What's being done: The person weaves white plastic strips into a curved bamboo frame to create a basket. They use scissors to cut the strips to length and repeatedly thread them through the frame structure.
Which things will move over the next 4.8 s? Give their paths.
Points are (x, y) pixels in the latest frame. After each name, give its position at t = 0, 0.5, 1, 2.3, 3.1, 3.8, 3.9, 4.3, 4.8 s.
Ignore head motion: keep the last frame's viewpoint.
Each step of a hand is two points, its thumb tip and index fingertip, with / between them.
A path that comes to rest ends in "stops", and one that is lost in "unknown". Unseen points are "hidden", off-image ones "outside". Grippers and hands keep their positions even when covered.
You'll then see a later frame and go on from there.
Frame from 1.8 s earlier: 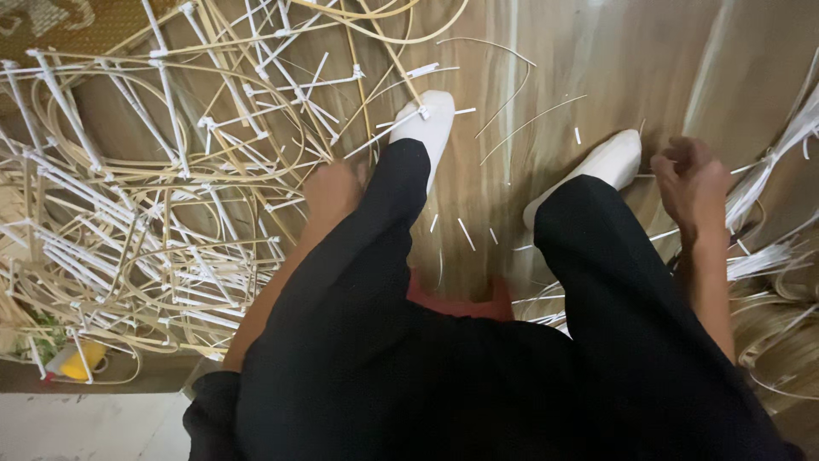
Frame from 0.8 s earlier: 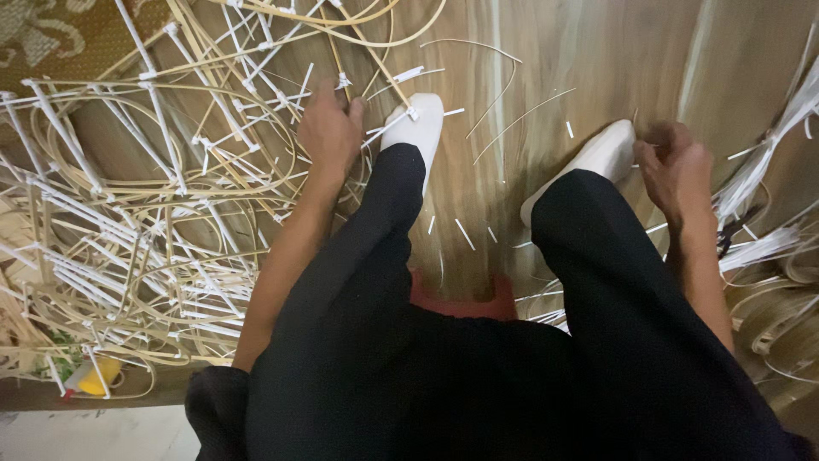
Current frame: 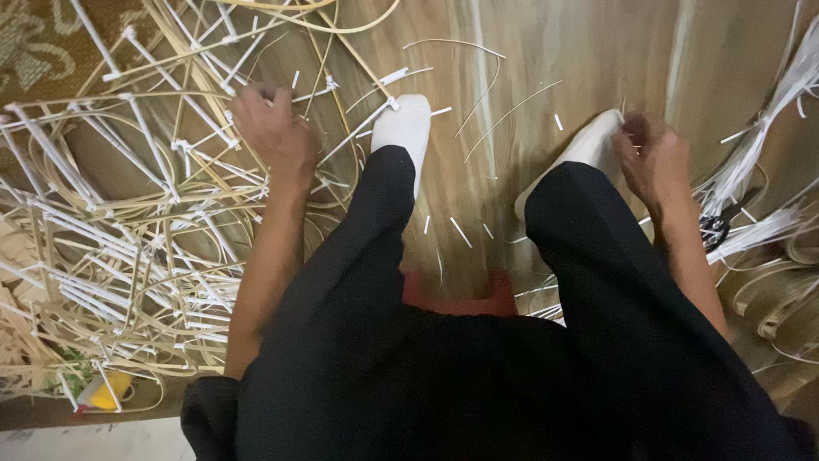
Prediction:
curved bamboo frame with white rungs: (330, 45) (319, 41) (281, 93) (290, 80) (287, 96) (292, 108) stops
U-shaped bamboo frame with white rungs: hidden (205, 35) (135, 10) (170, 39) (171, 44) (176, 47) (168, 46) (165, 44) (160, 43)
left hand: (295, 104)/(294, 98) (341, 108)/(319, 83) (169, 141)/(216, 112) (195, 153)/(196, 151) (222, 141)/(212, 124) (234, 144)/(244, 154) (233, 149)/(243, 150) (236, 144)/(245, 155) (246, 157)/(240, 152)

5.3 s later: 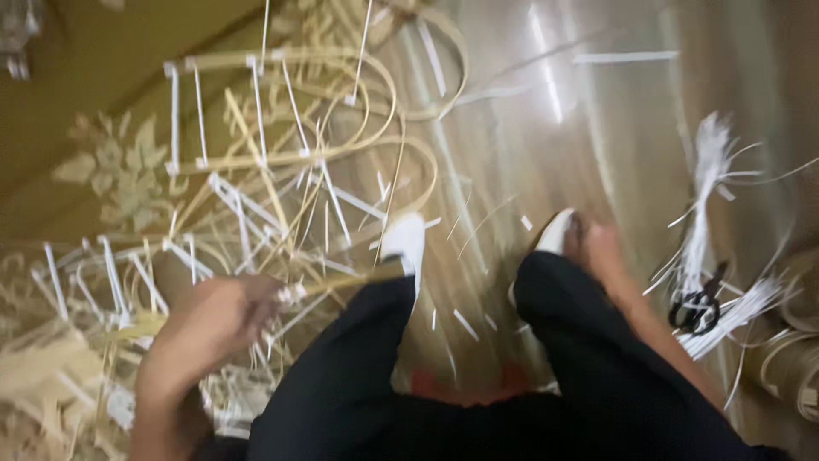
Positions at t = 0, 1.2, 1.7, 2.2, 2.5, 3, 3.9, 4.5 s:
curved bamboo frame with white rungs: (358, 205) (358, 205) (335, 171) (215, 211) (277, 211) (320, 232) (386, 197) (496, 181)
left hand: (273, 303)/(276, 294) (367, 199)/(340, 183) (363, 162)/(362, 164) (331, 150)/(338, 140) (345, 160)/(350, 148) (398, 148)/(419, 138) (403, 201)/(437, 185) (451, 258)/(471, 281)
right hand: (571, 228)/(575, 213) (572, 221)/(580, 202) (584, 217)/(583, 200) (544, 208)/(540, 173) (416, 240)/(406, 177) (415, 246)/(389, 197) (436, 252)/(421, 236) (530, 183)/(539, 163)

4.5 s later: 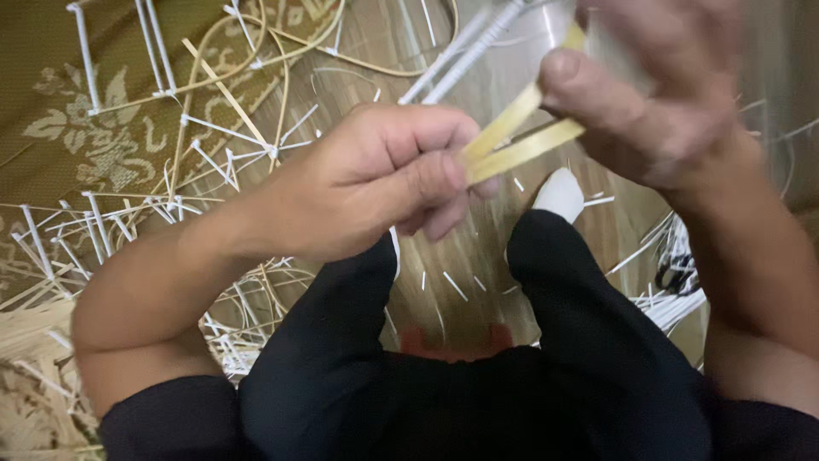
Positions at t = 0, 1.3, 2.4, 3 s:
curved bamboo frame with white rungs: (505, 102) (467, 150) (477, 154) (481, 150)
left hand: (456, 173)/(477, 204) (438, 168)/(430, 189) (447, 181)/(433, 195) (464, 185)/(450, 193)
right hand: (548, 94)/(562, 59) (481, 157)/(465, 157) (502, 205)/(489, 171) (501, 200)/(493, 178)

